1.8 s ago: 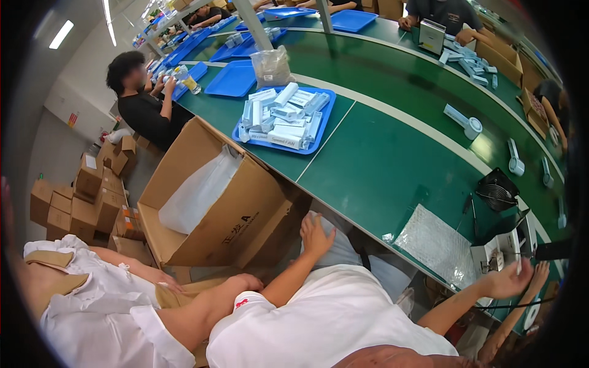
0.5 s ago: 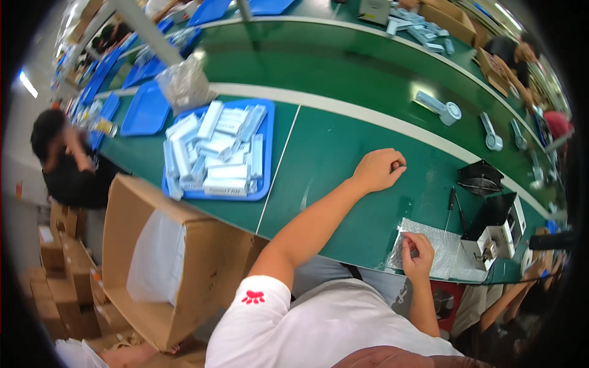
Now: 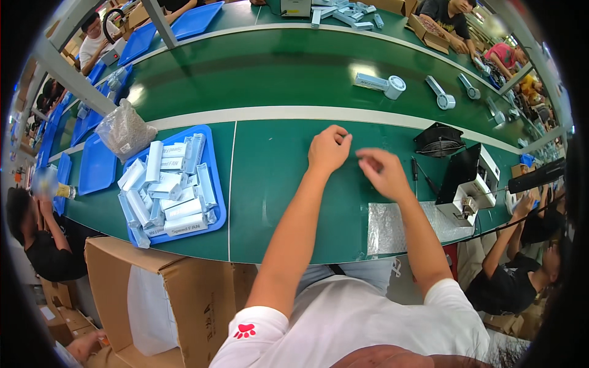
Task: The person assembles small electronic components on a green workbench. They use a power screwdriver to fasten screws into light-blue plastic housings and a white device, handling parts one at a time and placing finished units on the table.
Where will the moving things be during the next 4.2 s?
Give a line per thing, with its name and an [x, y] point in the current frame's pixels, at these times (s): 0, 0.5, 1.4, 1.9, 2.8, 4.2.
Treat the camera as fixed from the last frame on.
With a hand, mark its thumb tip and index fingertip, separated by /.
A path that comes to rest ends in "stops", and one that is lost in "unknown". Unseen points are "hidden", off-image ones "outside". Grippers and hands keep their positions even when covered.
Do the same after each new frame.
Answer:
right hand: [362, 165]/[360, 155] [349, 141]/[346, 131] [350, 140]/[346, 130] [350, 139]/[346, 130] [350, 140]/[346, 131] [343, 142]/[341, 131]

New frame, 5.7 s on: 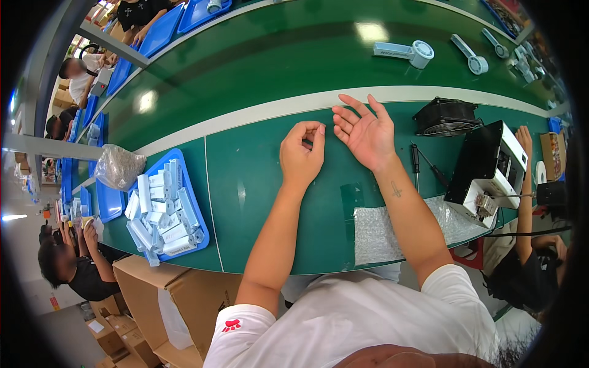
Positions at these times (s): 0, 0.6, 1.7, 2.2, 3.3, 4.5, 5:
long metal screwdriver bit: [511, 196] [511, 196] [511, 196] hidden hidden [484, 227] [493, 242]
left hand: [320, 128]/[320, 127] [317, 125]/[317, 124] [310, 122]/[310, 120] [529, 230]/[537, 207] [422, 251]/[418, 243] [443, 256]/[456, 232] [446, 304]/[469, 284]
right hand: [372, 98]/[342, 97] [347, 110]/[331, 106] [467, 221]/[473, 216] unknown

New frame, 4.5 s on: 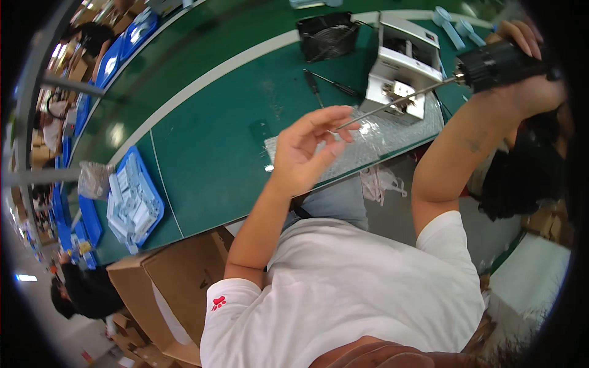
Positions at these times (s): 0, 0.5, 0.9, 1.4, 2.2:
black power screwdriver: hidden [498, 26] [502, 24] [503, 28] [454, 22]
long metal screwdriver bit: [391, 104] [373, 93] [391, 107] [395, 110] [359, 111]
left hand: [339, 142]/[343, 113] [312, 163]/[313, 121] [304, 181]/[324, 138] [299, 187]/[327, 144] [294, 131]/[297, 124]

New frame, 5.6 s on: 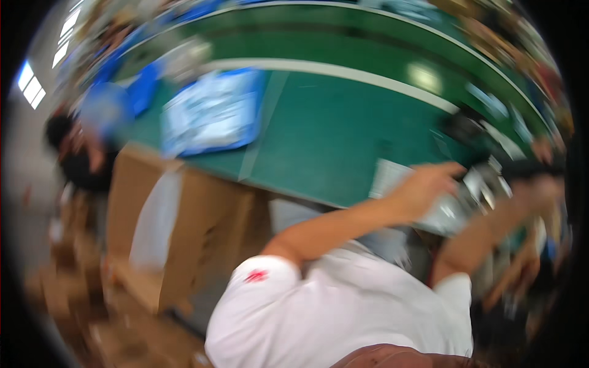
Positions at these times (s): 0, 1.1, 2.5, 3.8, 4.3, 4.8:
black power screwdriver: [532, 169] [547, 170] [536, 175] hidden [539, 194] [551, 219]
long metal screwdriver bit: hidden [496, 176] [479, 206] hidden hidden [512, 268]
left hand: [445, 186]/[456, 166] [478, 179]/[486, 176] [495, 184]/[529, 195] unknown

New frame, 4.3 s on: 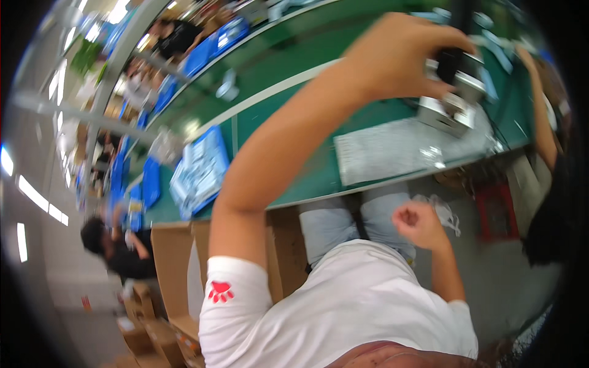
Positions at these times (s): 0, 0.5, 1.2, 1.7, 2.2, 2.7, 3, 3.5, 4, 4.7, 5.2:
black power screwdriver: [456, 39] [484, 38] [497, 35] [497, 41] [497, 38] [491, 57] [484, 63] [489, 74] [497, 75] [468, 30] [451, 32]
long metal screwdriver bit: hidden [495, 145] [499, 156] [508, 203] [498, 176] [487, 168] [489, 166] [490, 162] [472, 160] [417, 88] [385, 67]
left hand: [445, 84]/[466, 49] [484, 100]/[492, 33] [495, 106]/[498, 33] [492, 105]/[500, 40] [486, 99]/[498, 39] [495, 84]/[500, 52] [489, 84]/[490, 50] [497, 95]/[499, 58] [506, 111]/[484, 41] [377, 125]/[378, 125] [262, 79]/[240, 77]
right hand: [395, 221]/[397, 219] [456, 161]/[460, 152] [456, 166]/[463, 155] [483, 165]/[473, 154] [473, 150]/[464, 138] [462, 145]/[453, 135] [461, 151]/[454, 138] [456, 156]/[454, 145] [467, 155]/[467, 128] [471, 2]/outside [477, 1]/outside

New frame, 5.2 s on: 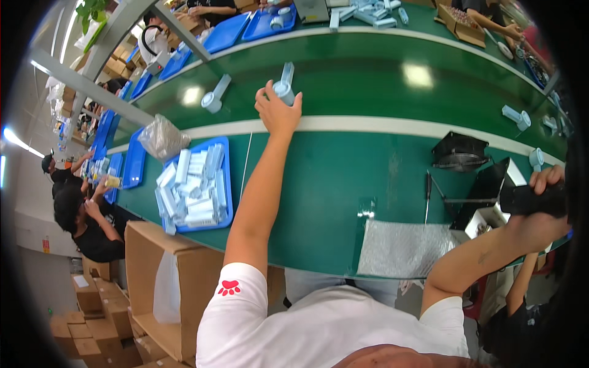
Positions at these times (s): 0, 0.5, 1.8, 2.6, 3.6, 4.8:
black power screwdriver: [536, 200] [546, 169] [566, 177] stops
long metal screwdriver bit: [467, 201] hidden hidden hidden [501, 179] [506, 190]
left hand: [301, 98]/[275, 85] [384, 130]/[378, 101] [360, 130]/[351, 117] [340, 109]/[340, 104] [349, 108]/[347, 103] [416, 149]/[420, 148]

